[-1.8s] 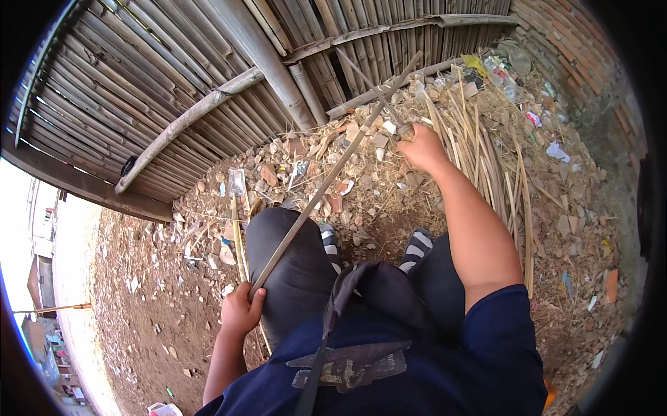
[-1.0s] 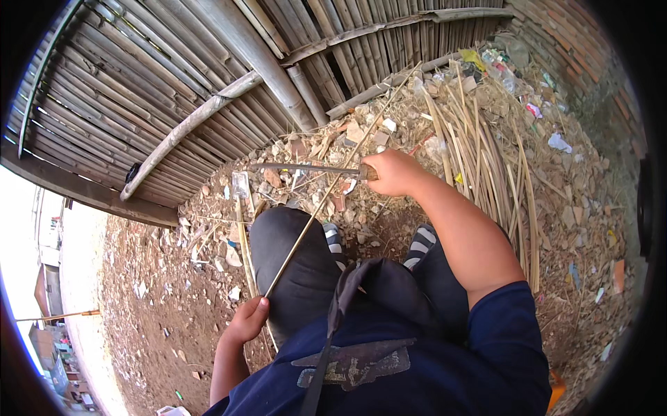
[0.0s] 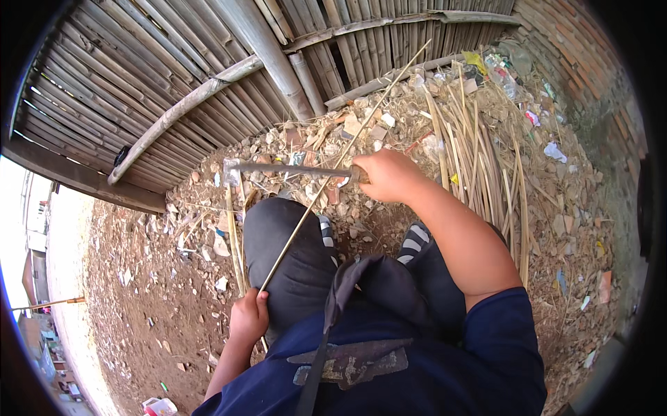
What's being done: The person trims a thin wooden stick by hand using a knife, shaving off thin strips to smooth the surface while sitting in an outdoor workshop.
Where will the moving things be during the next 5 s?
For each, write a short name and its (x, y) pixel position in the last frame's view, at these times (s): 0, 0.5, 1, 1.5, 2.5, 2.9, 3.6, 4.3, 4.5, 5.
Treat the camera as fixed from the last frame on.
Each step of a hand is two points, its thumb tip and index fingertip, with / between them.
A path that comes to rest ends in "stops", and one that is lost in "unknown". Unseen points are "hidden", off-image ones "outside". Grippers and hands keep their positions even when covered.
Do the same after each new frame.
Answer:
thin bamboo stick: (338, 165) (333, 160) (336, 166) (332, 166) (330, 165) (328, 165) (317, 162) (335, 174) (330, 169) (331, 165)
long knife with wooden handle: (304, 170) (324, 147) (354, 131) (355, 110) (347, 122) (352, 121) (341, 131) (353, 124) (316, 171) (363, 129)
left hand: (264, 292)/(257, 301) (266, 290)/(259, 299) (266, 287)/(258, 296) (264, 285)/(257, 295) (260, 283)/(257, 297) (259, 281)/(257, 296) (251, 291)/(242, 298) (254, 290)/(240, 296) (256, 292)/(245, 298) (257, 286)/(248, 293)
right hand: (367, 185)/(364, 173) (375, 177)/(373, 167) (382, 163)/(384, 159) (388, 154)/(390, 146) (389, 154)/(392, 143) (394, 151)/(393, 141) (385, 157)/(382, 151) (399, 157)/(396, 151) (376, 178)/(370, 168) (389, 160)/(388, 151)

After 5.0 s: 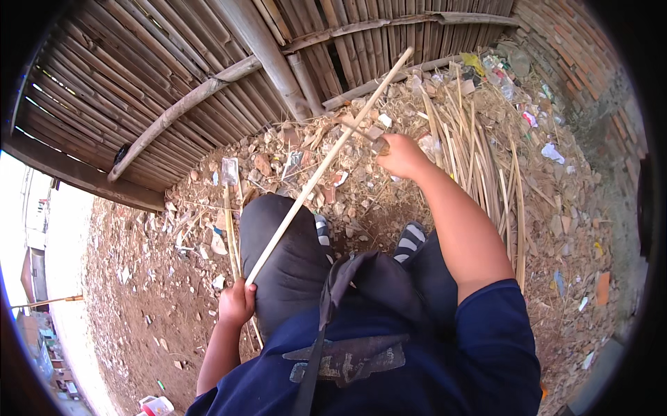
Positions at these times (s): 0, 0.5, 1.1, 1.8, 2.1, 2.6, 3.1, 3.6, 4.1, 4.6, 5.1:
long knife with wooden handle: (354, 129) (354, 132) (340, 122) (307, 183) (383, 86) (360, 120) (368, 105) (346, 132) (374, 94) (337, 132) (319, 150)
left hand: (252, 285)/(243, 291) (253, 282)/(244, 288) (249, 285)/(240, 291) (252, 294)/(242, 298) (237, 299)/(226, 304) (250, 292)/(238, 297) (249, 293)/(237, 298) (252, 291)/(244, 296) (250, 290)/(241, 295) (251, 291)/(243, 301) (254, 288)/(246, 296)
right hand: (381, 159)/(380, 151) (384, 160)/(382, 151) (385, 152)/(383, 141) (364, 166)/(363, 161) (408, 133)/(412, 125) (393, 152)/(392, 143) (402, 140)/(401, 135) (390, 160)/(387, 152) (397, 141)/(400, 131) (382, 160)/(378, 148) (369, 172)/(364, 160)

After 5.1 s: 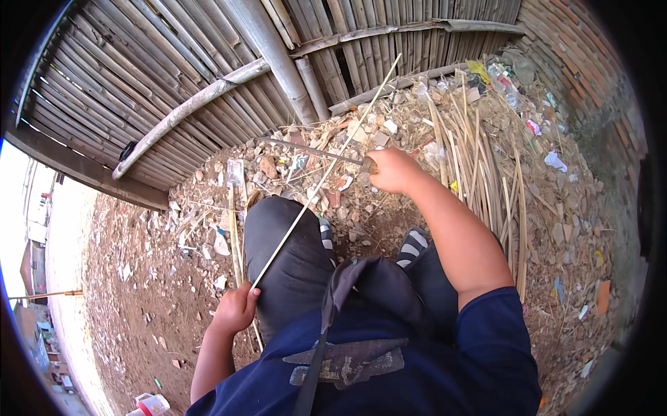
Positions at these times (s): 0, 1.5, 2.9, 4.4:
thin bamboo stick: (326, 174) (324, 170) (333, 158) (331, 161)
long knife with wooden handle: (325, 154) (315, 162) (310, 156) (302, 181)
right hand: (375, 177)/(370, 166) (358, 182)/(360, 170) stops

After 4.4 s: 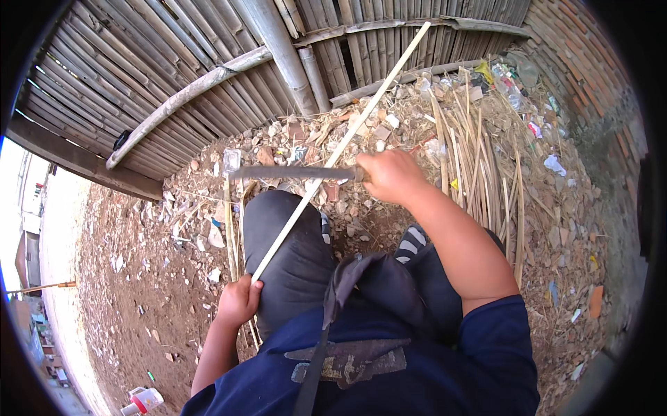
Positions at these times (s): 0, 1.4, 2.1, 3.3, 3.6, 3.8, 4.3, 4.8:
long knife with wooden handle: (307, 173) (371, 96) (327, 152) (297, 193) (317, 157) (308, 160) (323, 149) (321, 151)
right hand: (370, 179)/(371, 169) (395, 144)/(401, 135) (378, 173)/(375, 159) (352, 198)/(355, 184) (367, 177)/(369, 167) (358, 183)/(364, 174) (368, 173)/(372, 164) (374, 172)/(373, 163)

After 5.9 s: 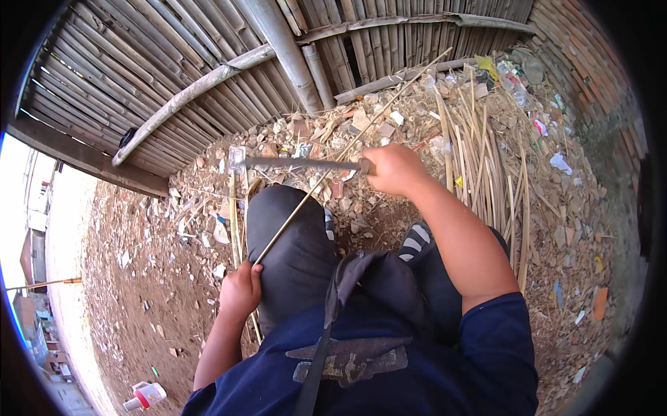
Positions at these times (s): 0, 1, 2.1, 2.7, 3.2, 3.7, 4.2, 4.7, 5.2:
long knife with wooden handle: (313, 163) (337, 131) (345, 122) (329, 139) (336, 135) (337, 130) (336, 129) (335, 132) (316, 151)
right hand: (372, 173)/(375, 168) (382, 162)/(382, 156) (386, 154)/(389, 148) (379, 166)/(379, 157) (382, 162)/(382, 153) (377, 163)/(381, 153) (380, 159)/(381, 151) (379, 160)/(381, 151) (372, 172)/(373, 159)

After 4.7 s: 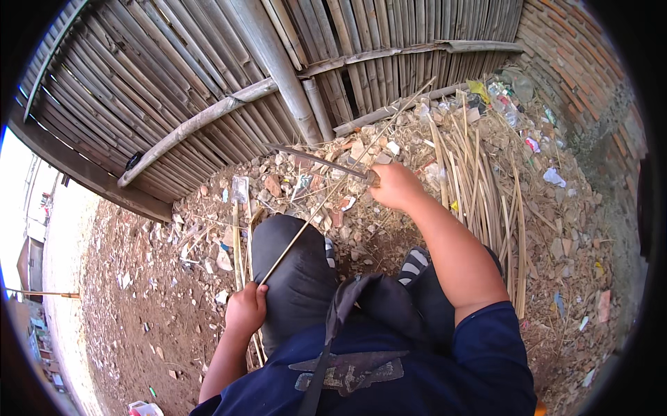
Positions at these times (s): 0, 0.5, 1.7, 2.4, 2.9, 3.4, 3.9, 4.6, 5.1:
long knife with wooden handle: (331, 164) (314, 182) (338, 154) (316, 181) (309, 186) (314, 193) (322, 177) (321, 181) (326, 176)

